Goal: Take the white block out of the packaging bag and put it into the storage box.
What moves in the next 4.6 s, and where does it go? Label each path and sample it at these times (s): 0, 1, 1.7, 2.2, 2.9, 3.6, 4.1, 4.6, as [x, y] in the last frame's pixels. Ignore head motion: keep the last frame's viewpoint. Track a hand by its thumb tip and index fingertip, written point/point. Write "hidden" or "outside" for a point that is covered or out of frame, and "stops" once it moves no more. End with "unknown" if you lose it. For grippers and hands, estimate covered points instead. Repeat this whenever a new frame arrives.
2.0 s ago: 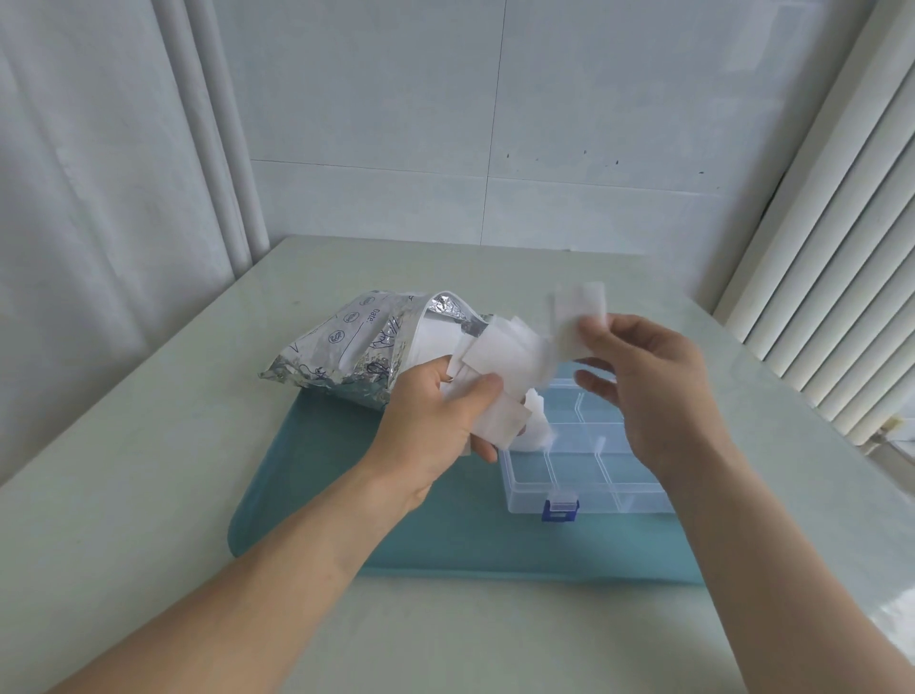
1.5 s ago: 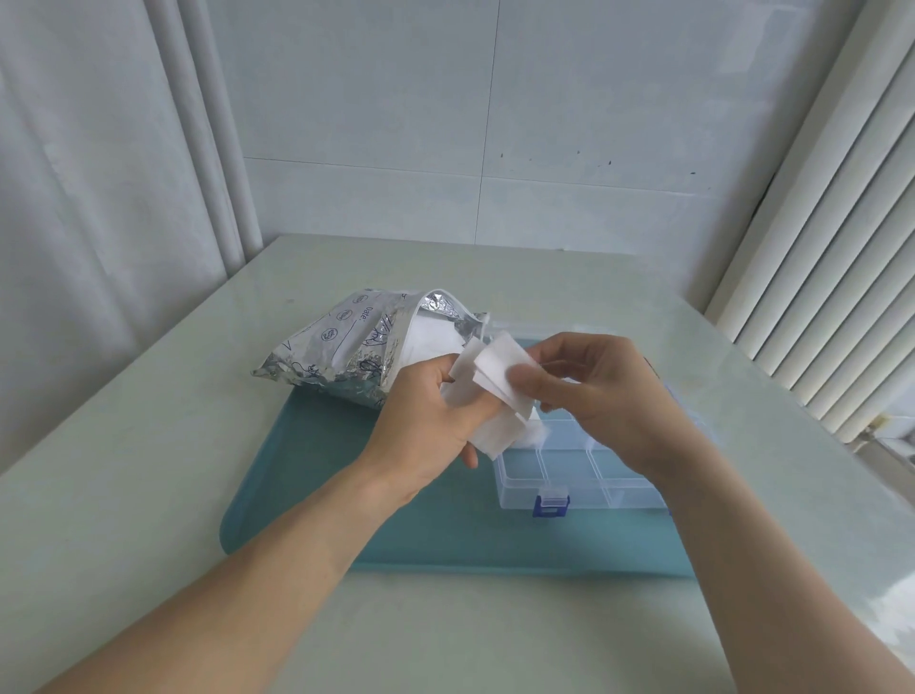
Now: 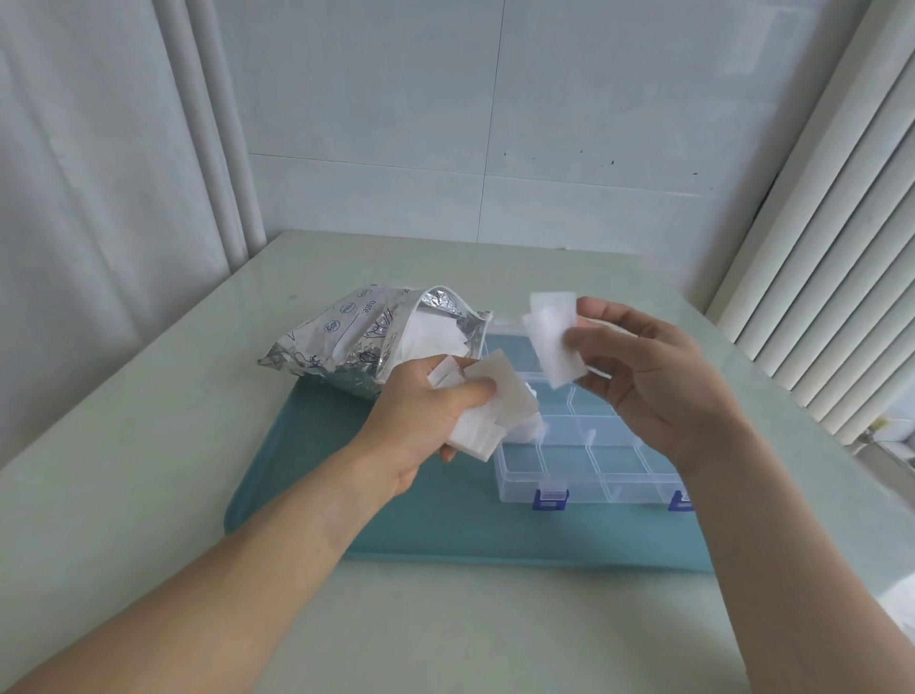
stack of white pads: [489, 403] [495, 403] [479, 385] [481, 381] [482, 387] [500, 376] [500, 396] [491, 412]
left hand: [491, 386]/[491, 384] [516, 384]/[513, 378] [483, 363]/[498, 351] [451, 337]/[498, 335] [451, 329]/[510, 345] [454, 325]/[513, 364] [483, 343]/[544, 381] [483, 350]/[532, 392]
right hand: [566, 344]/[571, 312] [507, 392]/[514, 378] [495, 382]/[512, 371] [468, 405]/[492, 368] [462, 410]/[478, 381] [514, 379]/[523, 364] [491, 415]/[505, 392] [496, 424]/[504, 403]

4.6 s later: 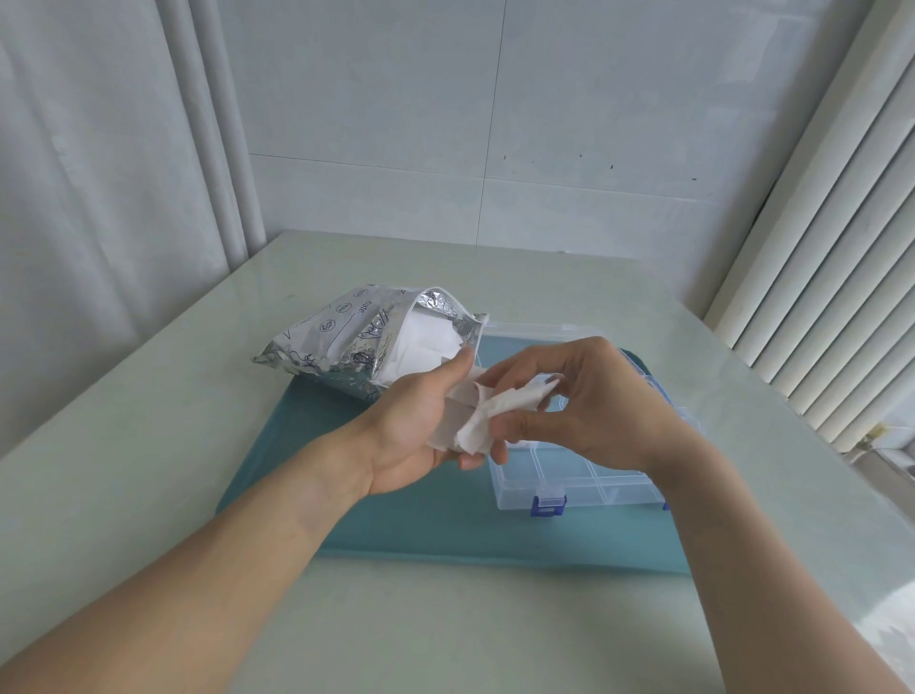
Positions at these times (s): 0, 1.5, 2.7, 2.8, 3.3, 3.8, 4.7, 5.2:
stack of white pads: [483, 412] [504, 401] [471, 427] [471, 430] [493, 388] [466, 395] [477, 403] [481, 395]
left hand: [477, 350]/[525, 392] [492, 360]/[497, 406] [485, 360]/[528, 426] [494, 376]/[534, 421] [452, 327]/[493, 337] [501, 336]/[522, 350] [541, 405]/[550, 403] [532, 423]/[554, 441]
right hand: [488, 423]/[495, 403] [513, 421]/[530, 394] [463, 451]/[496, 450] [463, 456]/[486, 440] [472, 391]/[471, 372] [475, 348]/[480, 396] [461, 467]/[453, 334] [452, 472]/[451, 354]

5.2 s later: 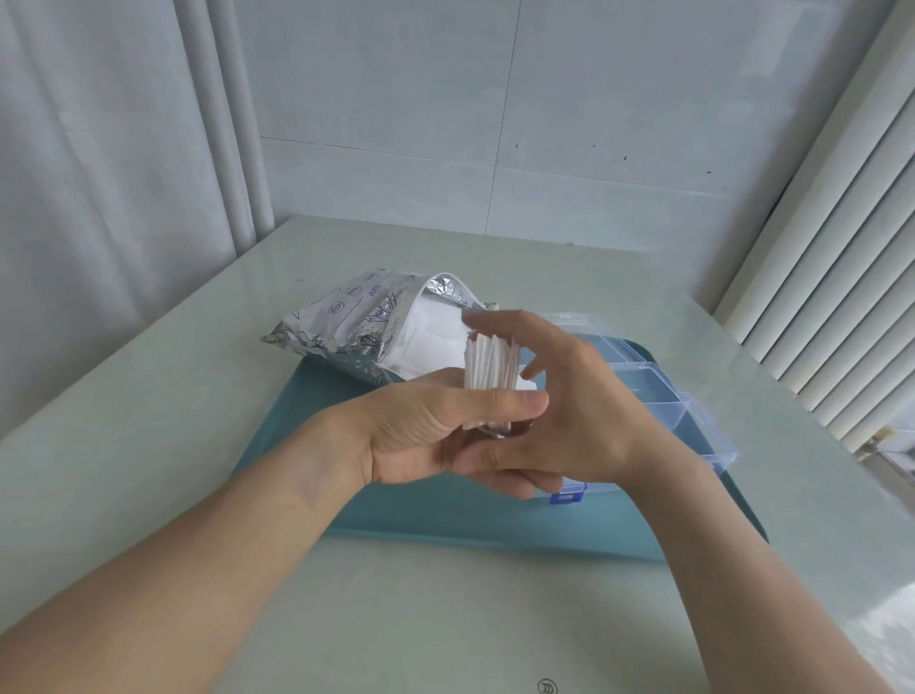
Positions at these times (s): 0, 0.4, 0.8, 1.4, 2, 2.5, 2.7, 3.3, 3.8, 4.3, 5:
clear plastic compartment box: [609, 424] [609, 424] [609, 424] [609, 424] [607, 427] [606, 423] [606, 425] [600, 428] [594, 427] [588, 409] [602, 403]
stack of white pads: [492, 379] [483, 392] [488, 396] [481, 404] [546, 376] [520, 406] [523, 406] [515, 413] [513, 414] [514, 396] [512, 384]
left hand: [543, 407]/[564, 426] [537, 353]/[553, 370] [541, 415]/[561, 408] [520, 444]/[545, 427] [505, 407]/[522, 396] [513, 409]/[529, 380] [517, 410]/[522, 390] [502, 377]/[500, 371] [405, 324]/[416, 321] [411, 337]/[420, 303] [380, 307]/[392, 263]
right hand: [460, 455]/[461, 338] [456, 454]/[464, 357] [455, 462]/[448, 360] [490, 371]/[485, 377] [549, 355]/[556, 345] [517, 374]/[531, 384] [519, 395]/[519, 384] [511, 412]/[499, 391] [499, 411]/[490, 396] [496, 384]/[493, 378] [397, 351]/[396, 282]

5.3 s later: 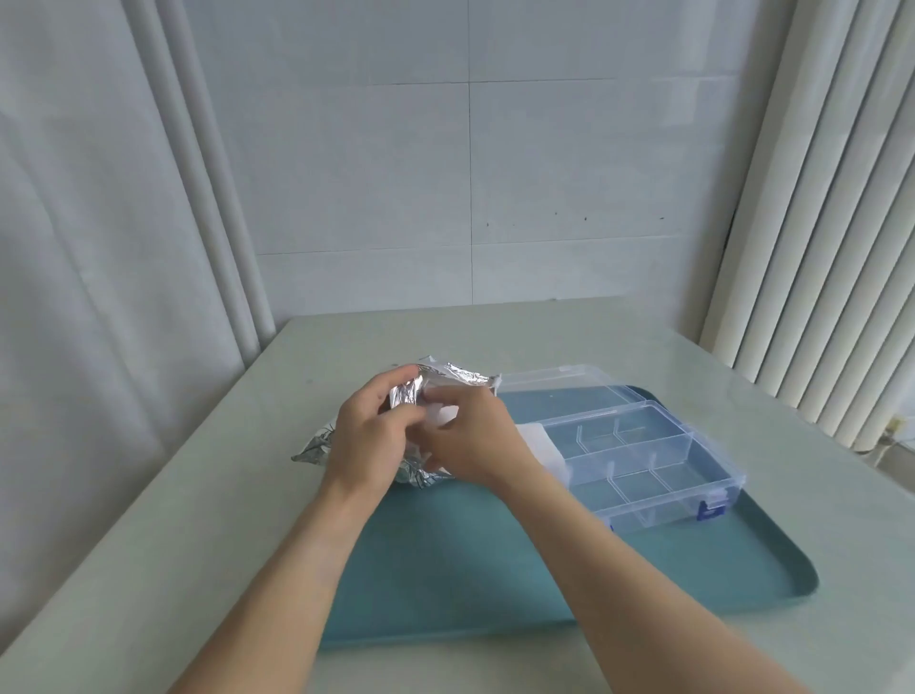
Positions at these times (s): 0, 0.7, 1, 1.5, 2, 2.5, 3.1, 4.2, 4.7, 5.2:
silver foil packaging bag: [403, 418] [414, 429] [417, 429] [420, 414] [413, 412] [413, 400] [422, 409] stops
stack of white pads: hidden hidden hidden [468, 414] [483, 388] [514, 362] [551, 377] [541, 415] [547, 455] [532, 428]
left hand: [422, 407]/[426, 365] [424, 402]/[439, 381] [430, 417]/[442, 369] [435, 429]/[437, 358] [460, 431]/[437, 355] [438, 423]/[411, 359] [587, 411]/[524, 337] [519, 434]/[542, 446] [543, 427]/[570, 463] [516, 432]/[530, 453]
right hand: [406, 423]/[415, 409] [445, 445]/[445, 423] [445, 430]/[458, 422] [455, 415]/[460, 412] [479, 388]/[482, 392] [502, 357]/[501, 355] [541, 366]/[532, 366] [560, 402]/[575, 427] [555, 477]/[601, 485] [560, 432]/[561, 428]

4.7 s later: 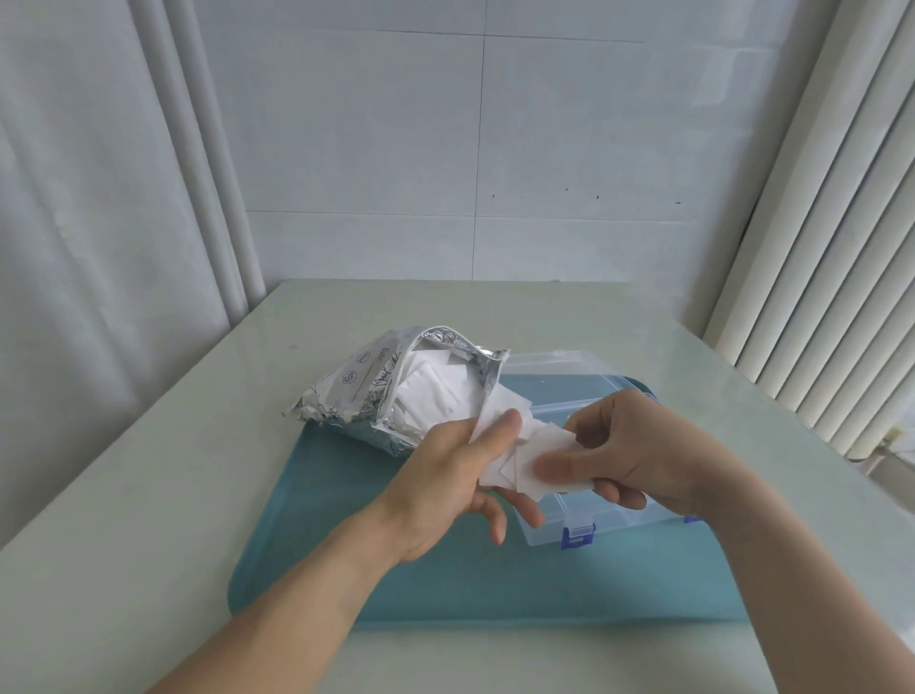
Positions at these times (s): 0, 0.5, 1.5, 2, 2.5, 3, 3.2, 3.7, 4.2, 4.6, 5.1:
stack of white pads: [526, 446] [513, 416] [526, 458] [553, 457] [533, 454] [532, 442] [531, 466] [519, 457] [507, 449] [510, 436] [504, 458]
left hand: [524, 417]/[551, 456] [496, 418]/[509, 442] [516, 463]/[512, 480] [518, 461]/[507, 479] [528, 471]/[512, 482] [512, 446]/[491, 464] [529, 470]/[507, 484] [527, 459]/[517, 474] [503, 410]/[532, 466] [528, 430]/[553, 494] [528, 439]/[537, 476]
right hand: [533, 471]/[581, 484] [542, 423]/[545, 419] [548, 477]/[589, 500] [571, 483]/[589, 468] [541, 461]/[565, 468] [575, 449]/[603, 417] [563, 482]/[558, 464] [538, 474]/[529, 396] [531, 457]/[531, 448] [531, 446]/[524, 384] [536, 428]/[531, 428]

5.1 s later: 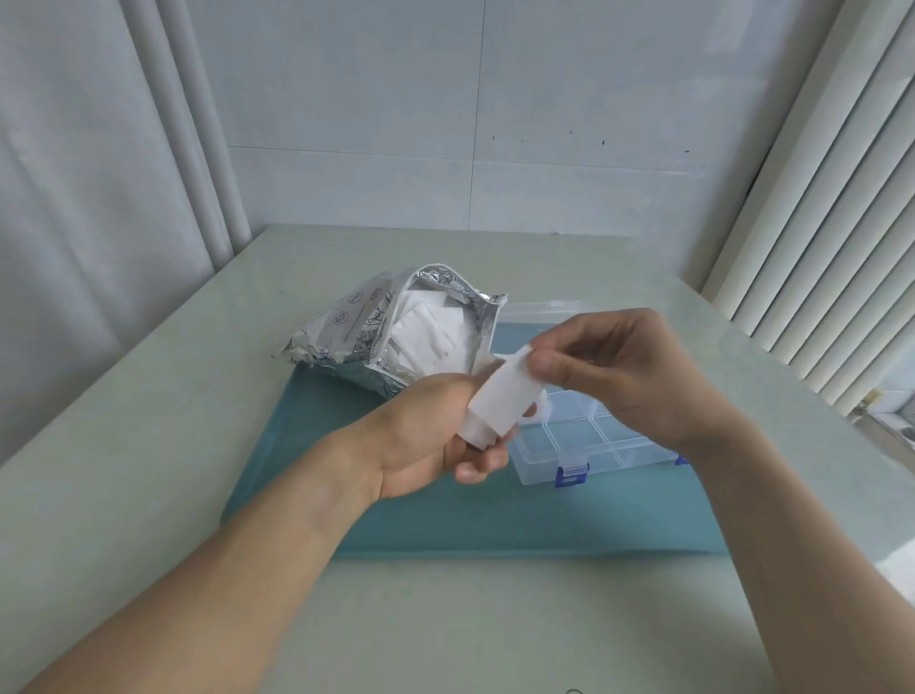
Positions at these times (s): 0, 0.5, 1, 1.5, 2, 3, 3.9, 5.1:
stack of white pads: [500, 398] [507, 400] [570, 373] [562, 397] [560, 394] [554, 386] hidden hidden
stack of white pads: hidden hidden hidden hidden hidden [509, 309] [530, 367] [506, 364]
left hand: [526, 378]/[534, 416] [550, 438]/[543, 456] [480, 363]/[486, 362] [530, 414]/[528, 388] [386, 317]/[372, 315] [410, 317]/[367, 291] [522, 360]/[536, 360] [535, 374]/[526, 342]
right hand: [536, 366]/[530, 366] [513, 415]/[511, 397] [582, 345]/[572, 362] [550, 384]/[580, 375] [431, 362]/[428, 309] [504, 310]/[510, 312] [537, 366]/[544, 350] [532, 340]/[543, 345]

